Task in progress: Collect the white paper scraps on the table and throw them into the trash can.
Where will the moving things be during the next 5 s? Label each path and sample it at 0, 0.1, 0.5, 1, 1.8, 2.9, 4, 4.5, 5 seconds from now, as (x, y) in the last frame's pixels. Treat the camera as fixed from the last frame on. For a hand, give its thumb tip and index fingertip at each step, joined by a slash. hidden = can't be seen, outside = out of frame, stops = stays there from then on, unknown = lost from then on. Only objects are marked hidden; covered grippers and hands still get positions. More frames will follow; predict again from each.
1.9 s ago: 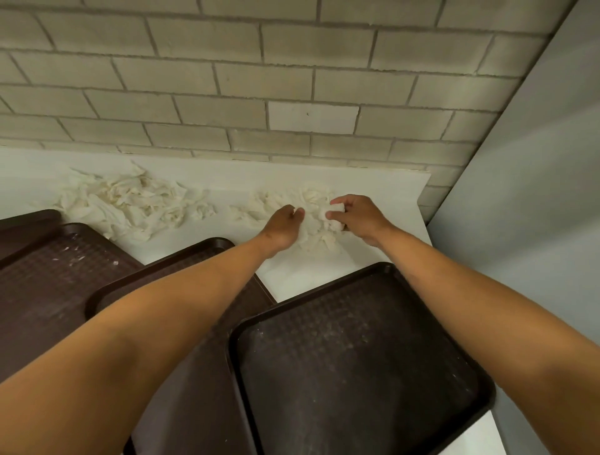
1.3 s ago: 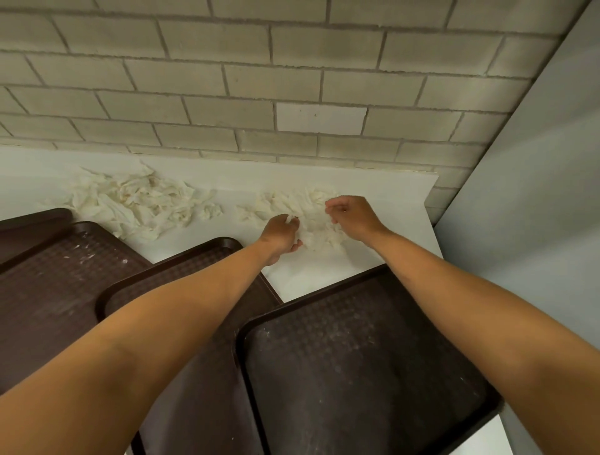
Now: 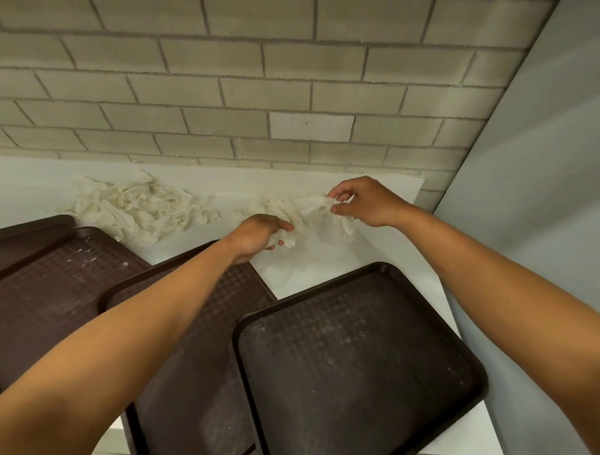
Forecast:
small crumpled white paper wad: (284, 238) (286, 239) (289, 256) (304, 314) outside outside hidden hidden hidden
bunch of torn white paper scraps: (335, 214) (335, 212) (339, 257) (351, 321) outside outside hidden hidden hidden
left hand: (273, 230)/(291, 233) (277, 233)/(293, 232) (292, 255)/(296, 247) (311, 312)/(312, 297) outside outside outside outside/(294, 449) (273, 278)/(278, 266)
right hand: (331, 208)/(329, 198) (333, 206)/(331, 196) (342, 246)/(341, 234) (361, 321)/(358, 305) outside outside outside outside/(345, 445) (337, 282)/(336, 262)

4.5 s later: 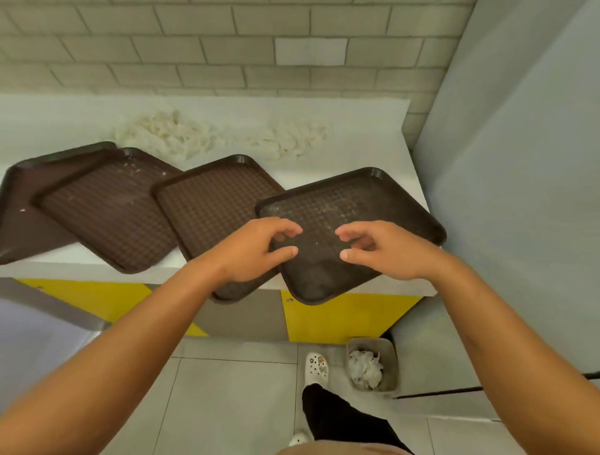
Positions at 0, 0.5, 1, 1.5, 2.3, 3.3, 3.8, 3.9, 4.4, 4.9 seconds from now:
crumpled white paper scraps: hidden hidden hidden hidden (281, 121) (255, 127) (274, 113) (281, 106) (303, 107) (313, 179)
white paper scrap with long tail: hidden hidden hidden hidden hidden (290, 152) (312, 113) (317, 101) (346, 101) (356, 185)
left hand: (295, 250)/(303, 230) (284, 156)/(288, 152) (270, 135)/(273, 135) (286, 149)/(285, 137) (281, 117)/(280, 115) (250, 123)/(250, 121) (267, 107)/(269, 104) (272, 100)/(274, 96) (290, 102)/(292, 93) (303, 170)/(305, 160)
right hand: (342, 256)/(336, 232) (332, 161)/(332, 154) (288, 157)/(293, 143) (305, 148)/(301, 146) (293, 106)/(287, 115) (298, 161)/(291, 165) (313, 104)/(308, 101) (318, 89)/(314, 84) (354, 97)/(352, 85) (364, 180)/(362, 169)

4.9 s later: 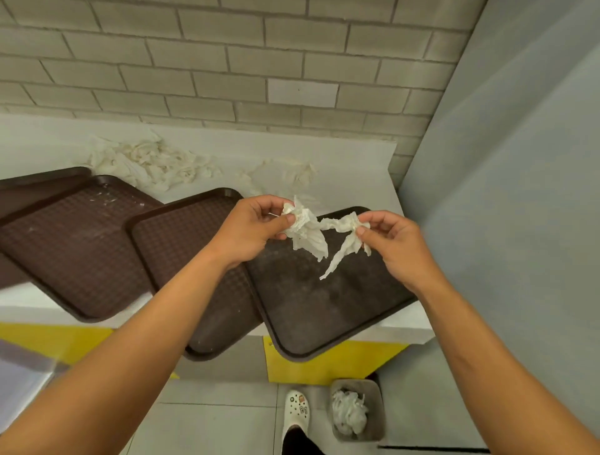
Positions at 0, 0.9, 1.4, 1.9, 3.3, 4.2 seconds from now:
crumpled white paper scraps: (305, 229) (423, 392) (384, 409) (369, 406) hidden hidden
white paper scrap with long tail: (350, 236) (455, 402) (402, 417) (376, 410) hidden hidden
left hand: (294, 219)/(297, 209) (415, 383)/(423, 377) (377, 405)/(382, 399) (363, 407)/(365, 399) (300, 338)/(310, 306) (275, 199)/(278, 184)
right hand: (358, 231)/(356, 220) (467, 400)/(466, 389) (408, 417)/(407, 410) (382, 414)/(377, 405) (375, 354)/(366, 324) (321, 193)/(318, 182)

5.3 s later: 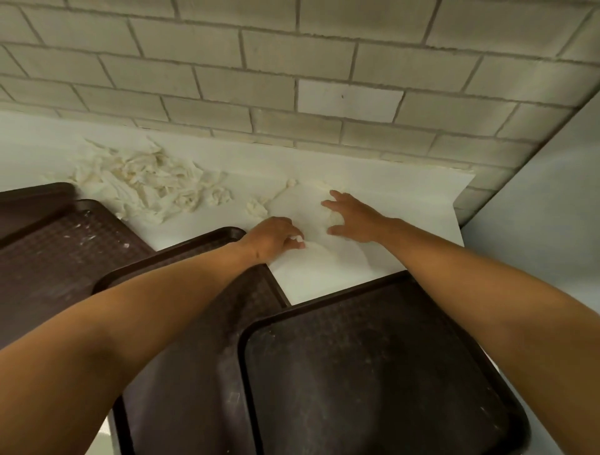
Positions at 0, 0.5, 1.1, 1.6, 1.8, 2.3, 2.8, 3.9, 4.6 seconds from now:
twisted string of white paper scraps: (313, 241) (312, 237) (335, 252) (361, 334) (362, 384) outside outside outside outside
left hand: (304, 243)/(301, 242) (296, 229)/(287, 238) (303, 247)/(299, 256) (320, 328)/(320, 344) (324, 380)/(319, 393) outside outside outside outside
right hand: (328, 231)/(325, 201) (339, 245)/(334, 245) (377, 244)/(371, 231) (410, 331)/(405, 312) (416, 389)/(409, 363) outside outside outside outside

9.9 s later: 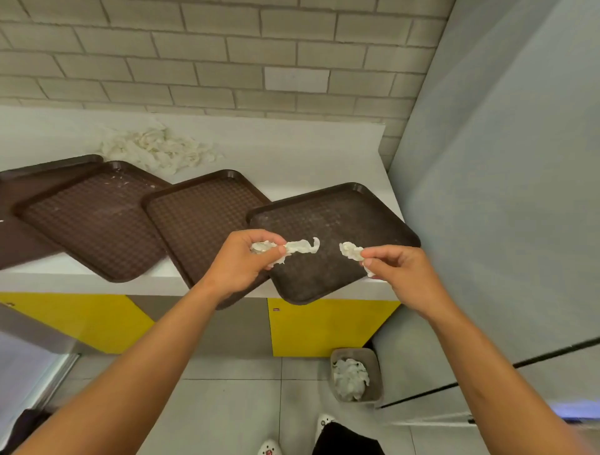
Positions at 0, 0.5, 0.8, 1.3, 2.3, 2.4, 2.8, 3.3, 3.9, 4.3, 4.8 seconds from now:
thin curled white paper strip: (291, 247) (379, 324) (376, 342) (356, 350) hidden hidden hidden hidden hidden hidden hidden
small white paper scrap: (352, 252) (415, 314) (403, 343) (373, 359) hidden hidden hidden hidden hidden hidden hidden
left hand: (283, 249)/(286, 247) (370, 327)/(371, 324) (369, 347)/(371, 346) (349, 356)/(349, 356) (359, 365)/(355, 353) (356, 366)/(354, 354) (347, 344)/(346, 333) (246, 324)/(248, 304) (152, 251)/(153, 237) (147, 197)/(151, 186) (167, 153)/(166, 137)
right hand: (365, 261)/(360, 252) (423, 324)/(420, 315) (409, 353)/(405, 346) (378, 368)/(372, 366) (393, 365)/(386, 357) (393, 362)/(387, 356) (385, 342)/(378, 332) (303, 291)/(294, 277) (237, 233)/(230, 222) (218, 191)/(214, 184) (201, 154)/(202, 146)

